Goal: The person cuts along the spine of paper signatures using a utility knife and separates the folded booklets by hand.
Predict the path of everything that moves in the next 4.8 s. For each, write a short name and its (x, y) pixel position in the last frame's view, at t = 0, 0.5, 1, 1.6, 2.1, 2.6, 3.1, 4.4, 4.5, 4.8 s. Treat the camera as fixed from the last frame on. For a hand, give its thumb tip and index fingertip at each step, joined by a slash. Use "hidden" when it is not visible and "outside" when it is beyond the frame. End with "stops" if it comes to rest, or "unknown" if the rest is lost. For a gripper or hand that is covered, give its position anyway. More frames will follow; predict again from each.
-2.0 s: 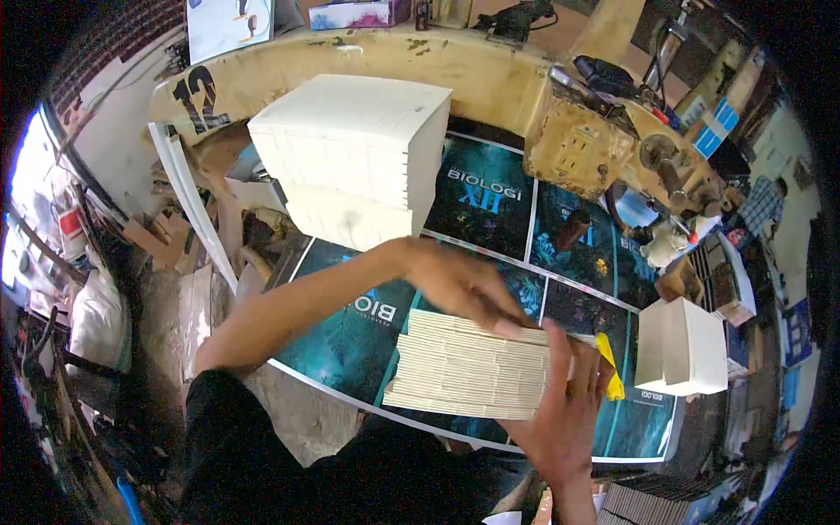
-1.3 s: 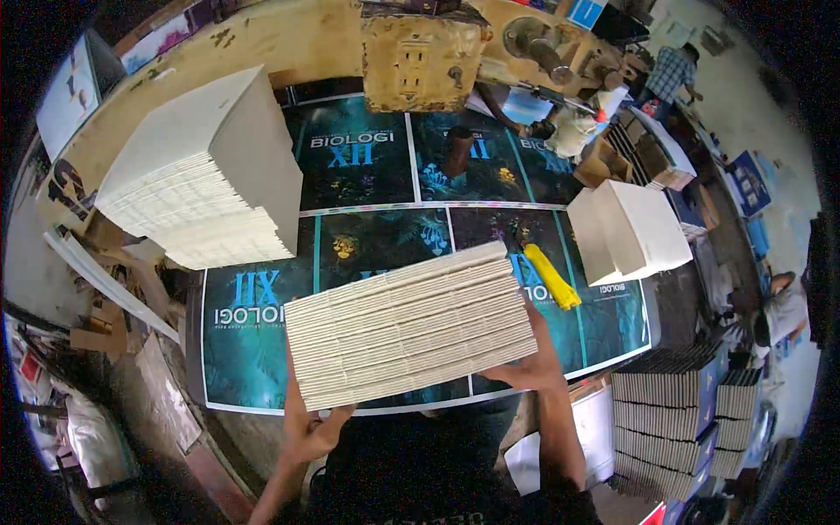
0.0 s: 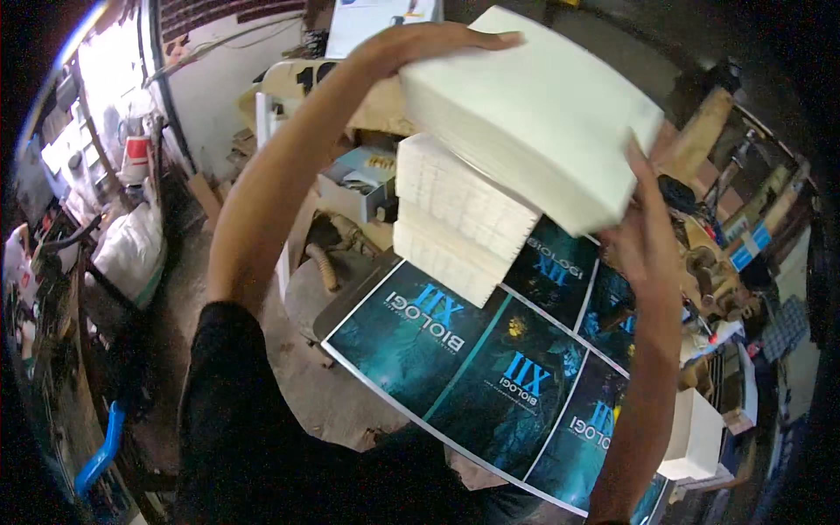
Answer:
thick bundle of folded paper signatures: (532, 115) (501, 154) (476, 138) stops
bundle of lined paper signatures: (696, 433) (696, 433) (690, 442) (688, 441) (609, 438) (481, 350) (500, 369) (499, 385) (500, 385) (485, 403)
left hand: (522, 46)/(497, 53) (490, 106)/(459, 96) (608, 169)/(631, 122) (601, 448)/(623, 419) (610, 420)/(618, 379) (467, 347)/(463, 307) (457, 369)/(452, 318) (471, 419)/(480, 367) (476, 415)/(486, 365) (490, 405)/(529, 384)
right hand: (630, 149)/(600, 153) (597, 165)/(587, 188) (732, 447)/(734, 463) (714, 464)/(711, 490) (671, 454)/(700, 437) (534, 445)/(588, 407) (529, 445)/(565, 420) (535, 457)/(626, 392) (538, 459)/(613, 401) (520, 457)/(567, 428)

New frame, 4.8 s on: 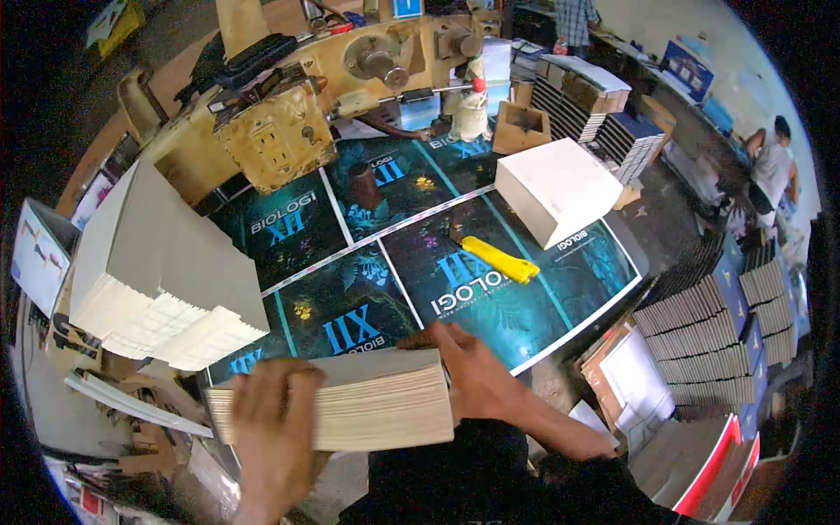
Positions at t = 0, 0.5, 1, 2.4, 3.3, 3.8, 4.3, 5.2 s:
bundle of lined paper signatures: (339, 400) (343, 389) (350, 386) (337, 388) (359, 382) (347, 378) (366, 386) (356, 385)
yellow utility knife: (497, 259) (497, 259) (497, 259) (497, 259) (497, 259) (486, 253) (490, 386) (478, 387)
left hand: (322, 416)/(311, 378) (334, 415)/(326, 367) (338, 412)/(334, 364) (315, 469)/(196, 385) (346, 425)/(265, 378) (371, 410)/(307, 311) (366, 416)/(335, 358) (343, 382)/(331, 362)
right hand: (417, 396)/(419, 331) (408, 406)/(410, 352) (420, 404)/(417, 350) (398, 389)/(375, 337) (425, 384)/(436, 278) (489, 270)/(487, 238) (497, 397)/(459, 368) (487, 399)/(445, 380)

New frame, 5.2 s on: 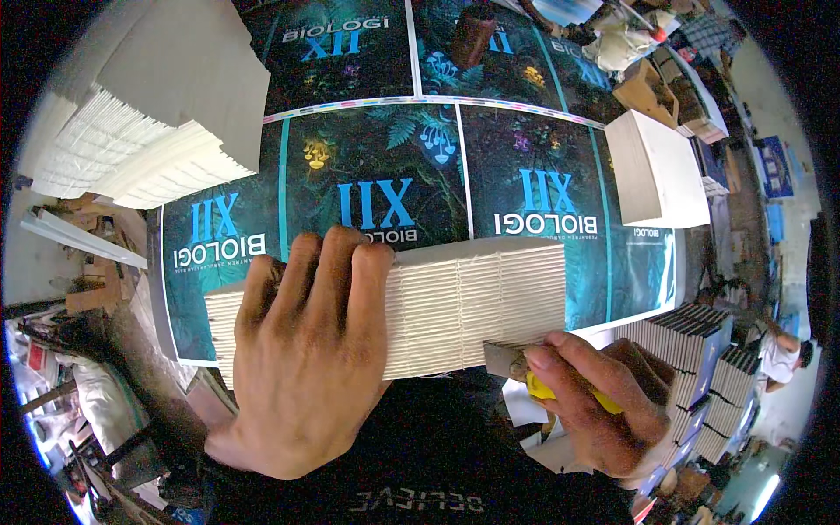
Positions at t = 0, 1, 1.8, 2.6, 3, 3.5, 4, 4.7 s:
yellow utility knife: (549, 378) (548, 364) (555, 354) (556, 335) (551, 339) (552, 333) (665, 297) (485, 398)
left hand: (366, 298)/(363, 265) (364, 294)/(362, 274) (369, 303)/(365, 283) (370, 304)/(363, 289) (372, 310)/(367, 286) (369, 304)/(362, 285) (368, 306)/(362, 282) (358, 365)/(316, 279)
right hand: (551, 396)/(528, 362) (553, 381)/(530, 341) (569, 368)/(548, 328) (567, 358)/(554, 299) (566, 362)/(548, 308) (555, 359)/(531, 306) (638, 322)/(654, 264) (492, 410)/(459, 380)

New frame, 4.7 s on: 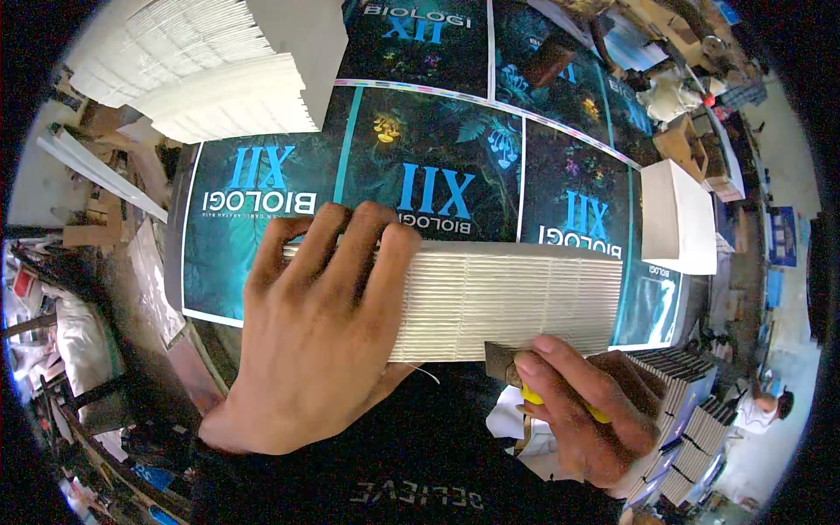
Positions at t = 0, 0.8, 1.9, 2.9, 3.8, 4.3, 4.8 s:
bundle of lined paper signatures: (453, 302) (457, 296) (452, 304) (446, 304) (448, 290) stops
yellow utility knife: (535, 387) (541, 371) (546, 351) (543, 334) (497, 396) (473, 379) (489, 368)
left hand: (409, 341)/(400, 245) (422, 335)/(401, 244) (404, 342)/(398, 248) (410, 334)/(393, 251) (390, 322)/(359, 221) (392, 325)/(365, 219) (388, 319)/(357, 222)
right hand: (531, 401)/(522, 365) (536, 388)/(533, 346) (551, 370)/(534, 327) (557, 356)/(541, 309) (506, 405)/(488, 367) (483, 388)/(459, 349) (487, 376)/(473, 339)

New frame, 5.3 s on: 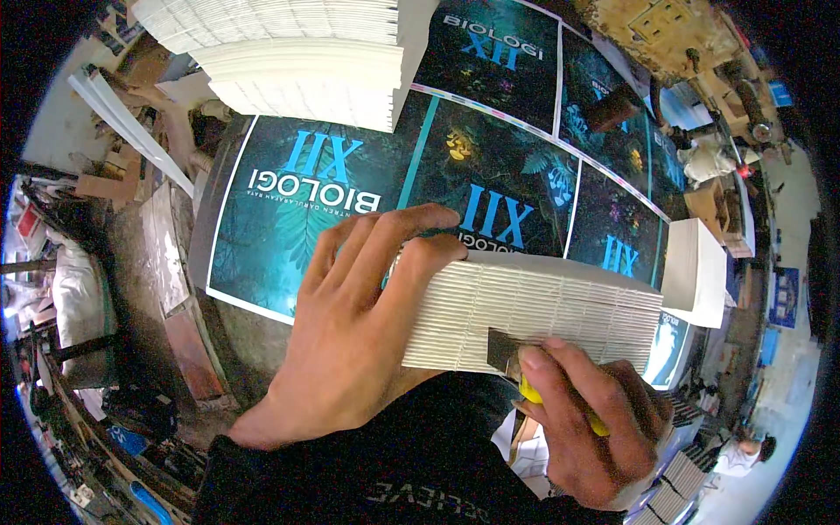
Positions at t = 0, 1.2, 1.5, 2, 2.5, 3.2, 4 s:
yellow utility knife: (534, 385) (521, 356) (550, 360) (543, 359) (531, 357) (682, 277) (545, 346)
left hand: (455, 340)/(454, 244) (459, 348)/(447, 259) (463, 347)/(447, 262) (458, 348)/(447, 261) (455, 349)/(448, 260) (449, 337)/(439, 236) (446, 305)/(464, 285)
right hand: (531, 397)/(534, 354) (547, 375)/(531, 334) (554, 384)/(542, 336) (554, 381)/(539, 331) (544, 378)/(538, 331) (667, 287)/(677, 255) (555, 369)/(542, 316)

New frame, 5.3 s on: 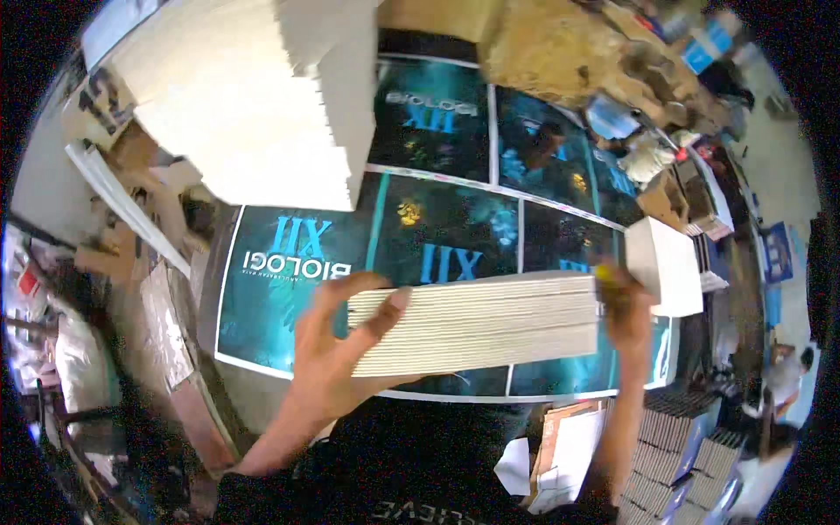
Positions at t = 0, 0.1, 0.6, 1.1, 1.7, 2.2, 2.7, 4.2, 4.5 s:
bundle of lined paper signatures: (472, 324) (471, 320) (463, 316) (466, 310) (439, 314) (471, 318) (517, 254) outside outside
white stack of paper signatures: (665, 266) (665, 266) (665, 266) (665, 266) (665, 266) (665, 266) (665, 266) (646, 267) (654, 297)
yellow utility knife: (605, 278) (587, 284) (598, 314) stops
left hand: (420, 363)/(413, 297) (430, 374)/(393, 262) (467, 346)/(482, 271) (442, 292)/(430, 259) (485, 256)/(448, 248) (510, 376)/(515, 270) (483, 261)/(421, 142) (569, 375)/(597, 349) (556, 307)/(573, 268)
right hand: (607, 288)/(610, 263) (592, 288)/(597, 267) (484, 389)/(491, 360) (464, 395)/(474, 365) (505, 370)/(496, 336) (504, 352)/(537, 299) (496, 358)/(543, 304) (680, 303)/(670, 308) (664, 332)/(649, 348)

